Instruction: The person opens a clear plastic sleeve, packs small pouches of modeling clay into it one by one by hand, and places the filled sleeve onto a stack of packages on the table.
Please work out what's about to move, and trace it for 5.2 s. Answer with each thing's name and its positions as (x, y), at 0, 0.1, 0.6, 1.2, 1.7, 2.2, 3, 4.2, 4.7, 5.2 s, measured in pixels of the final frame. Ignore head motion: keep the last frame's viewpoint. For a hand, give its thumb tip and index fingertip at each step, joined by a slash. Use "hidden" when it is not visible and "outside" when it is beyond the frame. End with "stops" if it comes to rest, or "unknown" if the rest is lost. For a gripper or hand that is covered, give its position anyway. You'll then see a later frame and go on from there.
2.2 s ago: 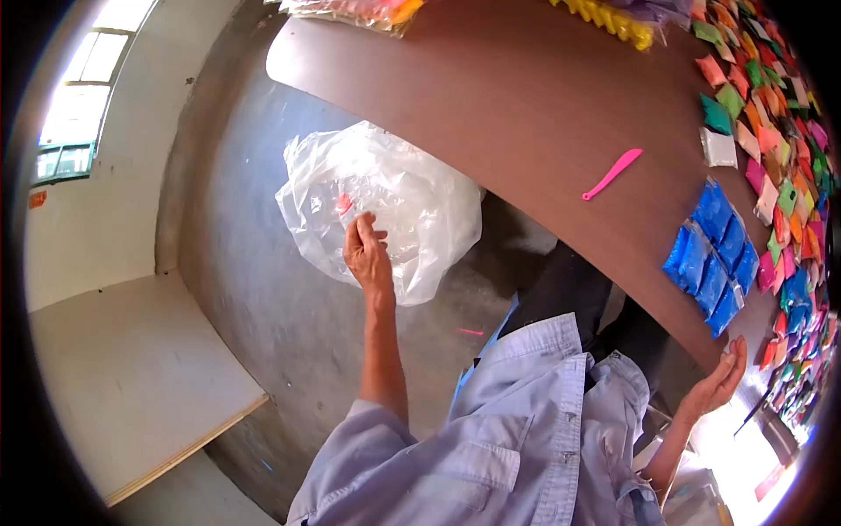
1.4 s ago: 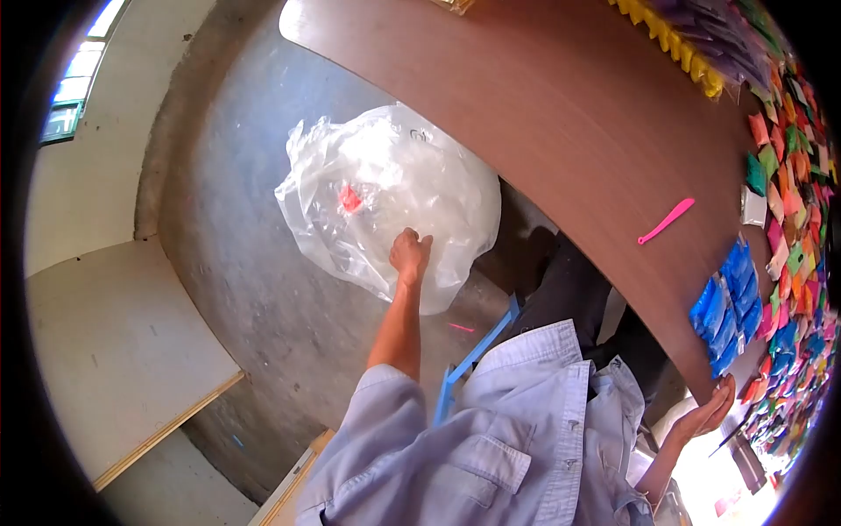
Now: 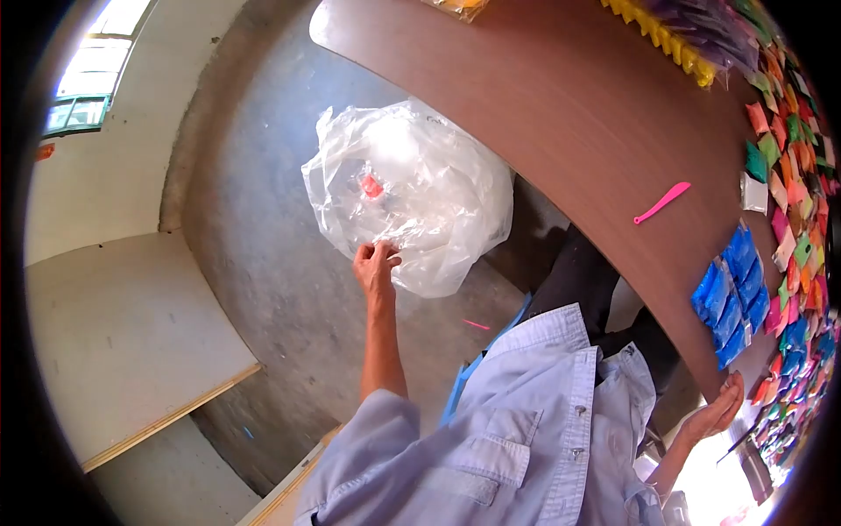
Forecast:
clear plastic sleeve: hidden hidden (633, 316) (724, 397) (746, 416) (739, 437) (739, 435) (745, 428) (731, 423) (724, 411)
left hand: (383, 240)/(384, 242) (373, 249)/(373, 249) (602, 370)/(613, 354) (689, 389)/(685, 382) (712, 396)/(721, 381) (658, 473)/(677, 464) (661, 470)/(671, 467) (679, 456)/(690, 452) (669, 456)/(675, 451) (668, 444)/(674, 435)
right hand: (736, 388)/(738, 374) (740, 400)/(743, 383) (649, 363)/(660, 312) (760, 405)/(760, 396) (766, 436)/(761, 434) (771, 449)/(768, 437) (768, 457)/(760, 454) (769, 458)/(766, 453) (760, 448)/(759, 438) (753, 438)/(753, 428)

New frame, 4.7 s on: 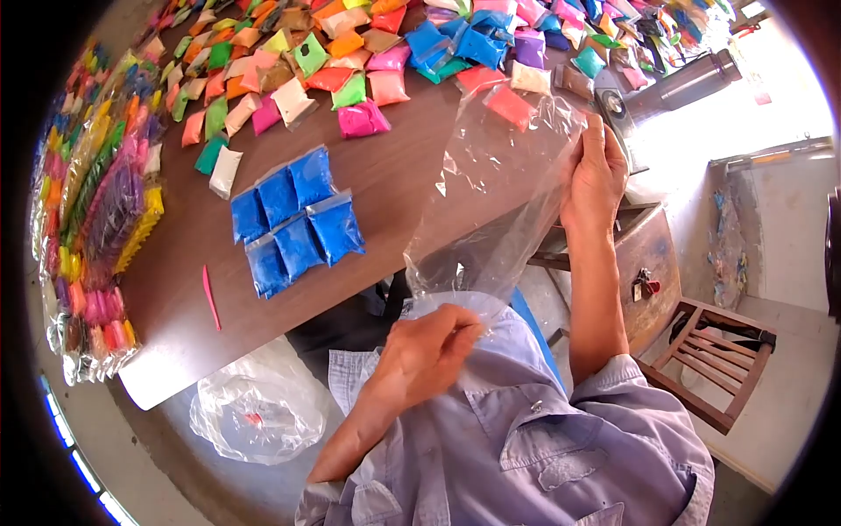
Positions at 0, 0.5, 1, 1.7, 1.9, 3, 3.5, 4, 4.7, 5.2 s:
clear plastic sleeve: (489, 204) (471, 213) (482, 215) (503, 171) (491, 175) (521, 171) (238, 193) (291, 181) (306, 187) (298, 177)
blue clay pouch: (336, 227) (336, 227) (336, 227) (336, 227) (336, 227) hidden hidden hidden (237, 262) (321, 201)
blue clay pouch: (267, 267) (267, 267) (267, 267) (267, 267) (267, 267) (228, 282) (204, 309) stops
blue clay pouch: (248, 216) (248, 216) (248, 216) (248, 216) (248, 216) (214, 243) (189, 271) stops
left hand: (474, 335)/(470, 326) (459, 330)/(450, 318) (460, 335)/(453, 326) (472, 302)/(474, 275) (438, 286)/(453, 259) (314, 230)/(291, 200) (263, 254)/(247, 232) (258, 252)/(239, 229) (242, 261)/(236, 248) (326, 204)/(306, 196)
right hand: (595, 113)/(575, 116) (576, 126)/(560, 127) (579, 129)/(571, 119) (542, 180)/(516, 192) (534, 181)/(511, 195) (568, 180)/(561, 153) (268, 166)/(256, 130) (341, 179)/(359, 122) (342, 232)/(350, 159) (360, 231)/(353, 161)

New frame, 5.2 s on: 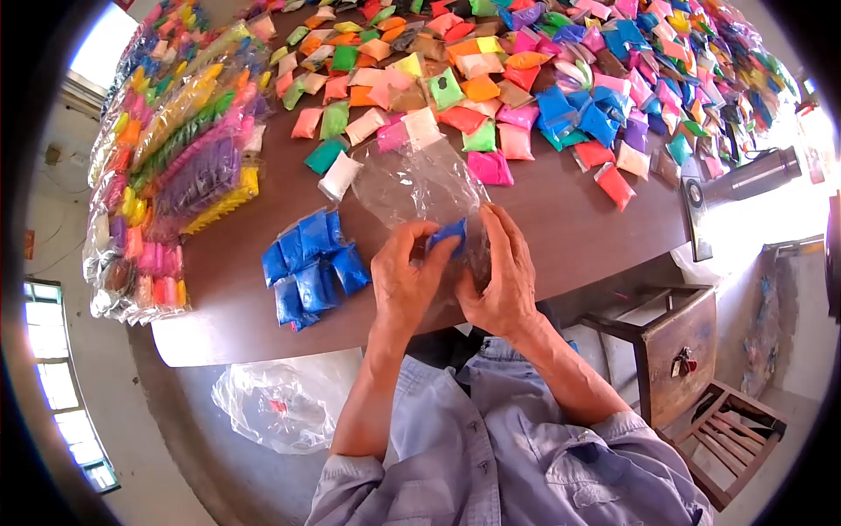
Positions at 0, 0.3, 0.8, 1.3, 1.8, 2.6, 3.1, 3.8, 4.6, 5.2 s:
clear plastic sleeve: (427, 208) (432, 217) (419, 212) (433, 213) (428, 209) (439, 213) (434, 227) (435, 229) (436, 231) (438, 218)
blue clay pouch: (447, 237) (442, 245) (485, 256) (502, 267) (502, 272) stops
blue clay pouch: (350, 268) (350, 268) (350, 268) (350, 268) (350, 268) (350, 268) (350, 268) (359, 276) (411, 269) (497, 265)
left hand: (450, 240)/(432, 228) (438, 251)/(428, 234) (472, 273)/(474, 245) (484, 286)/(492, 263) (496, 288)/(505, 271) (491, 289)/(496, 273) (427, 277)/(417, 255) (361, 284)/(349, 263) (397, 282)/(385, 266) (482, 277)/(482, 261)
right hand: (472, 271)/(486, 209) (487, 275)/(509, 219) (499, 281)/(512, 229) (510, 271)/(516, 226) (517, 250)/(519, 225) (516, 244)/(521, 221) stops

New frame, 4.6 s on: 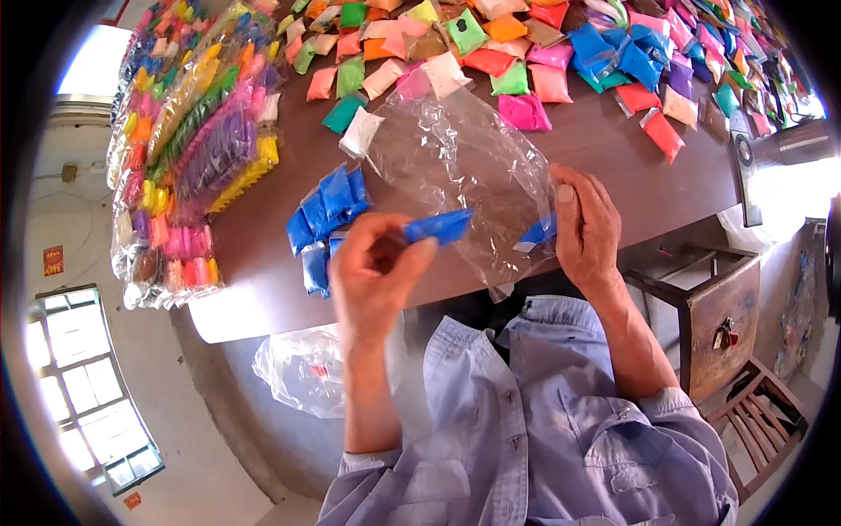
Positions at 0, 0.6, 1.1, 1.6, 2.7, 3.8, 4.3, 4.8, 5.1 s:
clear plastic sleeve: (467, 184) (468, 170) (468, 183) (469, 183) (470, 166) (470, 180) (471, 166) (469, 158) (473, 159)
blue clay pouch: (439, 227) (537, 220) (533, 226) (534, 226) (539, 223) (533, 224) stops
blue clay pouch: (314, 268) (314, 268) (314, 268) (315, 267) (536, 208) (532, 209) stops
blue clay pouch: (345, 256) (345, 256) (345, 256) (345, 256) (345, 256) (372, 268) (511, 184) (525, 187) (529, 188)
left hand: (424, 243)/(410, 225) (521, 234)/(519, 217) (423, 239)/(417, 223) (316, 256)/(305, 243) (502, 224)/(509, 208) (359, 265)/(357, 241) (490, 198)/(483, 192) (497, 203)/(501, 193) (497, 203)/(500, 189)
right hand: (563, 191)/(557, 172) (555, 190)/(557, 169) (549, 193)/(555, 169) (550, 194)/(557, 169) (555, 188)/(559, 165) (548, 193)/(557, 168) (549, 193)/(556, 167) (542, 200)/(545, 169) (537, 205)/(543, 168)

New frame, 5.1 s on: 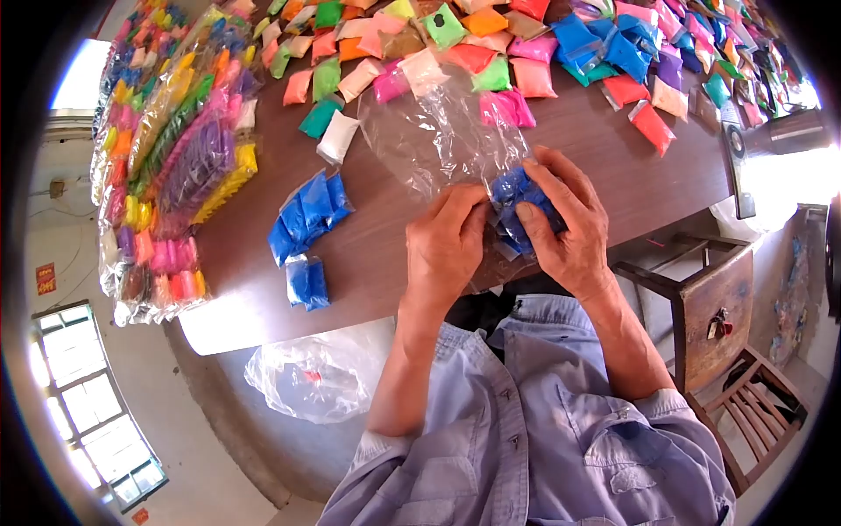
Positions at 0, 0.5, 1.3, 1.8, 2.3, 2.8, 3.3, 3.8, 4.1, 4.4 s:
clear plastic sleeve: (453, 160) (455, 177) (457, 178) (459, 176) (453, 161) (433, 182) (433, 183) (425, 198) (427, 200) (432, 193)
blue clay pouch: (516, 246) (511, 245) (511, 245) (516, 244) (514, 248) (488, 273) stops
blue clay pouch: (515, 231) (510, 229) (512, 229) (513, 230) (508, 233) (481, 258) (480, 252) stops
blue clay pouch: (514, 214) (503, 215) (502, 216) (512, 213) (507, 214) (474, 243) (466, 245) stops
blue clay pouch: (513, 191) (507, 191) (506, 192) (514, 191) (511, 193) (477, 220) (471, 220) stops
blue clay pouch: (309, 283) (309, 283) (337, 280) (473, 166) (489, 169) (466, 197) stops
blue clay pouch: (294, 280) (294, 280) (294, 280) (294, 280) (294, 280) (294, 280) (294, 280) (297, 310) (310, 305) (357, 207)
left hand: (480, 206)/(483, 191) (441, 225)/(437, 209) (337, 278)/(318, 260) (466, 169)/(452, 157) (468, 189)/(462, 173) (432, 218)/(434, 201) (435, 217)/(446, 197) (309, 290)/(298, 286) (335, 274)/(326, 265) (391, 191)/(381, 183)
right hand: (522, 206)/(528, 168) (523, 201)/(528, 166) (525, 202)/(528, 168) (522, 206)/(530, 165) (516, 210)/(521, 151) (483, 238)/(479, 175) (486, 235)/(482, 174) stops

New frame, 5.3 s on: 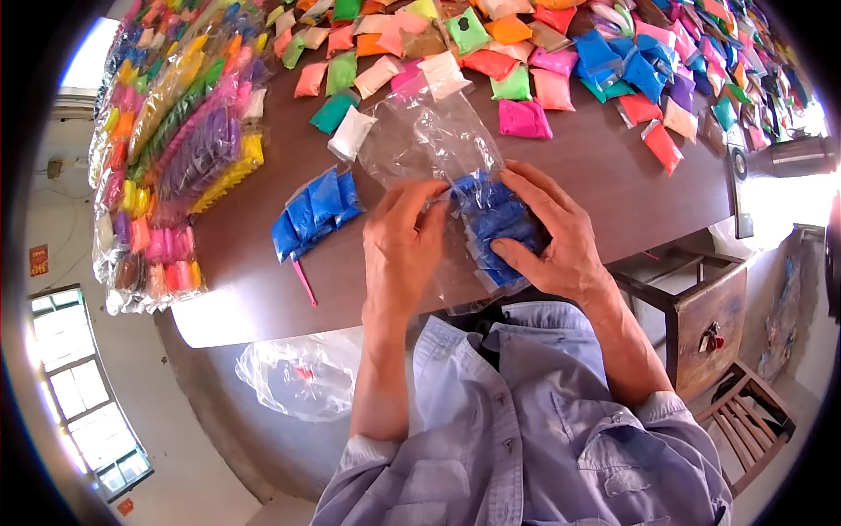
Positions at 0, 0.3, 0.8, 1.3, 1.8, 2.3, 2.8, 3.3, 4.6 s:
clear plastic sleeve: (447, 191) (448, 189) (456, 186) (438, 208) (438, 209) (447, 207) stops
blue clay pouch: (501, 276) (501, 276) (502, 277) (498, 290) (495, 290) (502, 293) stops
blue clay pouch: (491, 226) (491, 226) (491, 227) (482, 241) stops
blue clay pouch: (285, 237) (285, 237) (285, 237) (285, 237) (269, 243) (424, 187) (466, 178) stops
blue clay pouch: hidden hidden hidden hidden (291, 237) (291, 237) (291, 237) (291, 237) (302, 203)
left hand: (437, 202)/(435, 185) (444, 199)/(446, 178) (449, 200)/(458, 180) (404, 233)/(394, 215) (264, 247)/(255, 233) (421, 201)/(405, 185) (435, 203)/(439, 178) (437, 191)/(445, 172) (315, 196)/(304, 169)
right hand: (502, 246)/(504, 177) (501, 245)/(505, 174) (500, 243)/(503, 178) (496, 258)/(491, 195) (498, 257)/(493, 196) (497, 226)/(500, 168) (491, 226)/(487, 165) (490, 219)/(486, 165) (492, 216)/(489, 164)

